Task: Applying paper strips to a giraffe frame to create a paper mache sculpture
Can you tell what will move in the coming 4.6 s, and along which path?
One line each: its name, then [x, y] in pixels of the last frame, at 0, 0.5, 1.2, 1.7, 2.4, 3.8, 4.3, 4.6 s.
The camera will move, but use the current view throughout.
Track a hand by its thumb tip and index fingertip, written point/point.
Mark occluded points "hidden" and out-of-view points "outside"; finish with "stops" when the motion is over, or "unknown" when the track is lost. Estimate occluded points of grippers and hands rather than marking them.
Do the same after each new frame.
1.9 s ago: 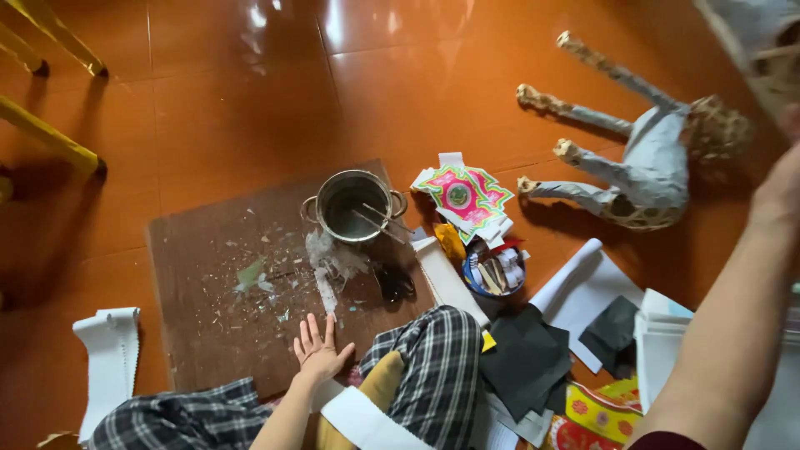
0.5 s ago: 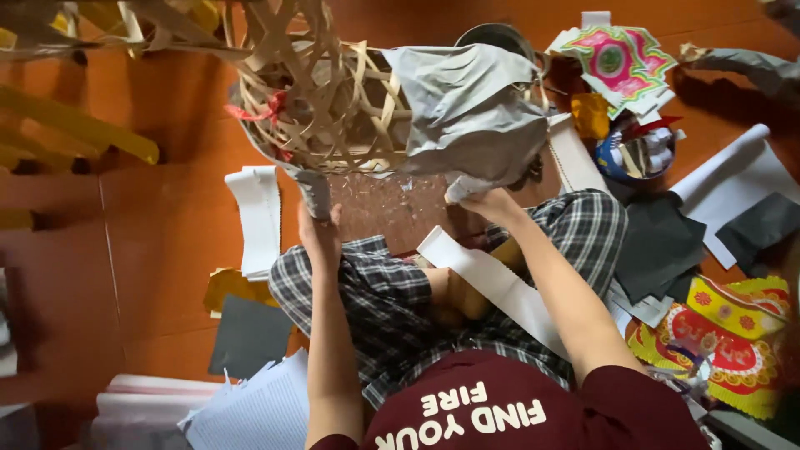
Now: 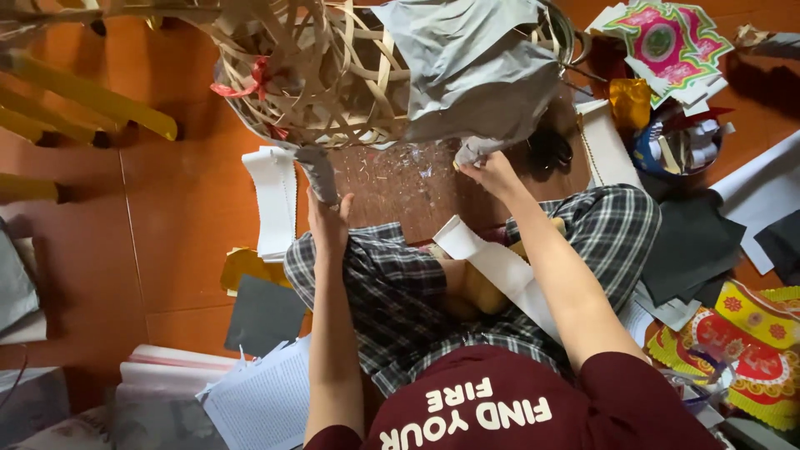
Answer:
paper-covered woven bamboo giraffe frame: [400, 69] outside [328, 80] [347, 82] [341, 83] [333, 83] stops
black paper sheet: [690, 244] [690, 244] [690, 244] [690, 244] [690, 244] [611, 208] [470, 237] [495, 226]
left hand: [353, 194]/[323, 183] [274, 178]/[236, 164] [366, 183]/[358, 166] [376, 196]/[407, 199] [359, 213]/[379, 208] [440, 236]/[455, 229] [458, 226]/[449, 228] [500, 268]/[495, 233]
right hand: [456, 166]/[464, 155] [422, 193]/[425, 170] [437, 175]/[438, 162] outside [622, 256]/[621, 248] [578, 250]/[574, 249] [497, 264]/[491, 261] [485, 255]/[497, 259]

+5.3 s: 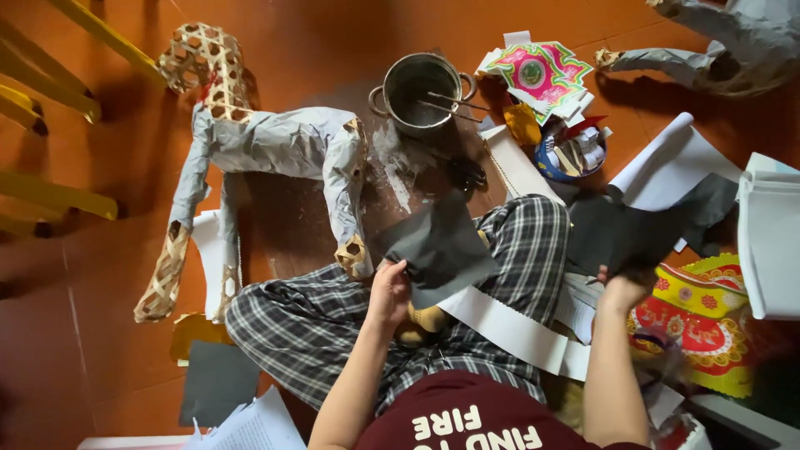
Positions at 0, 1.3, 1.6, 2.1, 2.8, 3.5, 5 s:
black paper sheet: [438, 250] [375, 303] [369, 296] [343, 263] [338, 255] [358, 256] [364, 260]
black paper sheet: [631, 234] [610, 255] stops
left hand: [403, 262]/[398, 264] [340, 323]/[333, 308] [336, 301]/[349, 297] [351, 283]/[333, 268] [352, 257]/[328, 255] [345, 226]/[325, 224] [365, 228]/[357, 229]
right hand: [627, 264]/[635, 262] [410, 274]/[407, 270] [399, 269]/[388, 241] [362, 252]/[365, 249] [355, 233]/[360, 236] [352, 230]/[358, 230] [364, 238]/[358, 235]

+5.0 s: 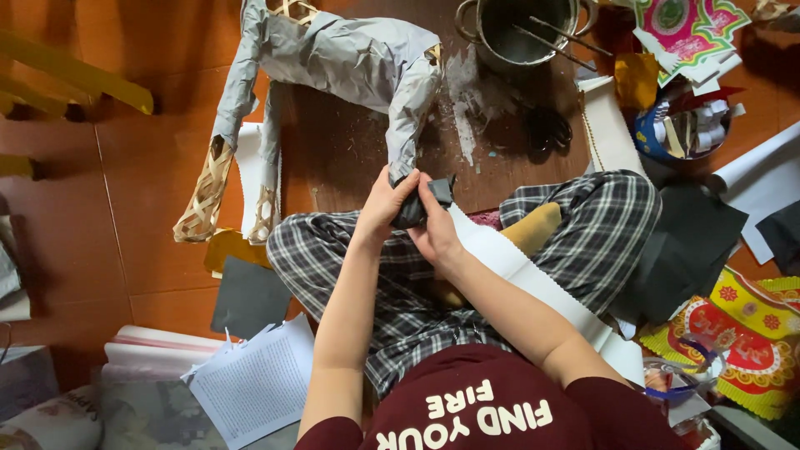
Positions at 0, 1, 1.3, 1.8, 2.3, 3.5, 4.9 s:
paper-covered woven bamboo giraffe frame: [340, 60] [345, 59] [341, 55] [354, 52] [358, 48] [358, 47] [362, 53]
long white paper strip: [531, 278] [531, 278] [531, 278] [502, 274] [539, 252] [516, 250] [521, 249]
stack of long white paper strips: [531, 280] [531, 280] [531, 280] [502, 277] [538, 255] [516, 252] [523, 253]
left hand: [429, 170]/[416, 168] [381, 162]/[412, 167] [386, 154]/[419, 179] [392, 153]/[426, 188] [393, 150]/[424, 181] [400, 160]/[427, 176] [404, 162]/[430, 177]
right hand: [423, 181]/[415, 175] [383, 127]/[411, 89] [426, 144]/[439, 105] [469, 222]/[484, 210] [500, 181]/[512, 180] [485, 209]/[490, 200] unknown

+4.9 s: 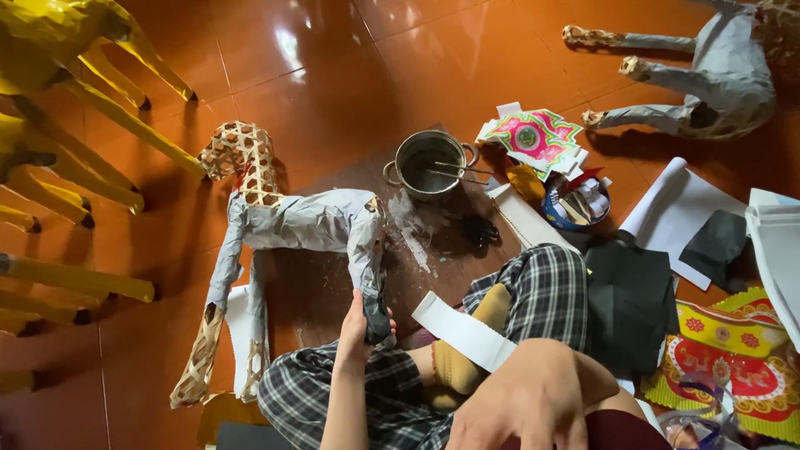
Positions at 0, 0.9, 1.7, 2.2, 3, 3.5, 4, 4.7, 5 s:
long white paper strip: [472, 337] [470, 346] [472, 349] [472, 349] [490, 362] [477, 354] [485, 249] [518, 241] [526, 237]
stack of long white paper strips: [475, 340] [475, 351] [478, 354] [478, 356] [488, 356] [462, 339] stops
left hand: [353, 290]/[379, 297] [350, 284]/[377, 294] [352, 289]/[379, 299] [351, 291]/[379, 303] [349, 294]/[386, 319] [350, 295]/[388, 319] [350, 296]/[385, 317] [353, 295]/[383, 309] [351, 293]/[384, 309]

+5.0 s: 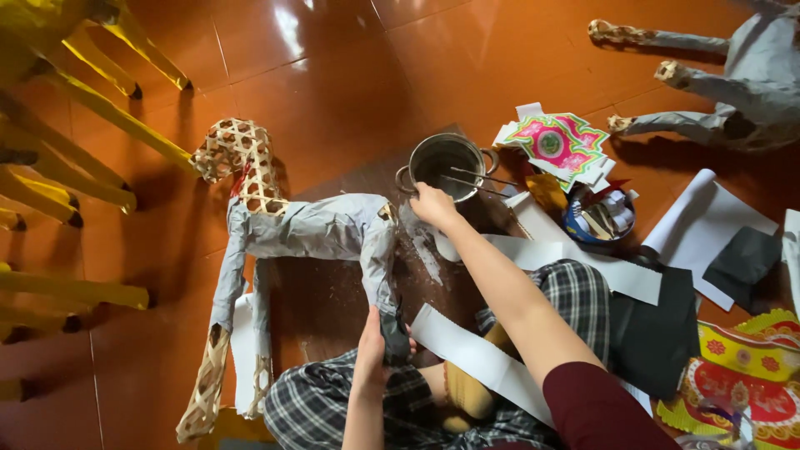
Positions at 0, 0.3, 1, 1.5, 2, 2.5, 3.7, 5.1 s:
paper-covered woven bamboo giraffe frame: [312, 228] [316, 231] [318, 241] [320, 241] [320, 249] [320, 249] [323, 252] [327, 250]
black paper sheet: [395, 337] [394, 336] [393, 336] [398, 345] [402, 359] [407, 374] hidden hidden
long white paper strip: [556, 254] [557, 260] [548, 287] [504, 296] [485, 309] [454, 293] [488, 283] [457, 302]
left hand: [369, 307]/[403, 323] [368, 305]/[402, 324] [368, 307]/[399, 316] [358, 311]/[382, 310] [366, 362]/[381, 352] [371, 356]/[375, 361] [423, 340]/[387, 330] [356, 349]/[310, 341]
right hand: [417, 201]/[421, 191] [439, 223]/[425, 201] [437, 308]/[423, 288] [428, 334]/[415, 314] [394, 376]/[375, 353] [432, 342]/[432, 355] [427, 342]/[438, 345] [390, 324]/[391, 320]

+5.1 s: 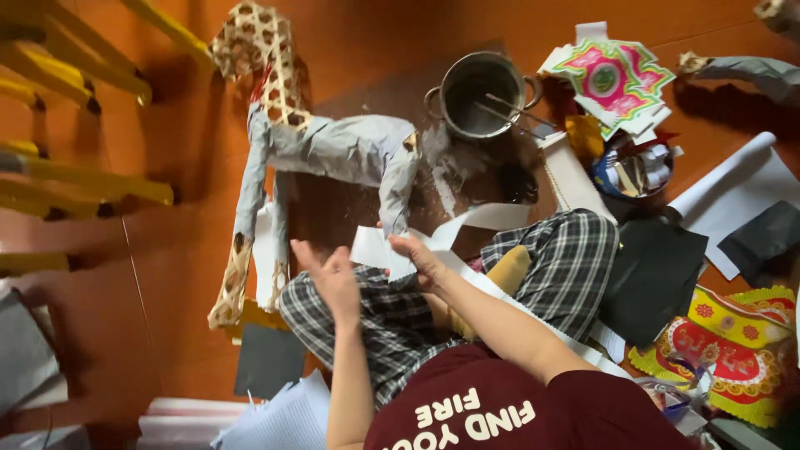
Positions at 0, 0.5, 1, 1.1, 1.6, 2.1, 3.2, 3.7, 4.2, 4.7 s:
long white paper strip: [456, 222] [447, 242] [422, 178] [470, 194] [425, 219] [423, 217] hidden [454, 209] [438, 203] [395, 224]
left hand: [349, 251]/[305, 237] [377, 266]/[379, 265] [436, 225]/[433, 210] [448, 238]/[449, 207] [414, 242]/[393, 230] [409, 245]/[384, 233] unknown
right hand: [386, 233]/[387, 229] [388, 247]/[378, 239] [396, 267]/[404, 250] [408, 253]/[414, 251] [413, 233]/[417, 238] [411, 238]/[407, 245] unknown

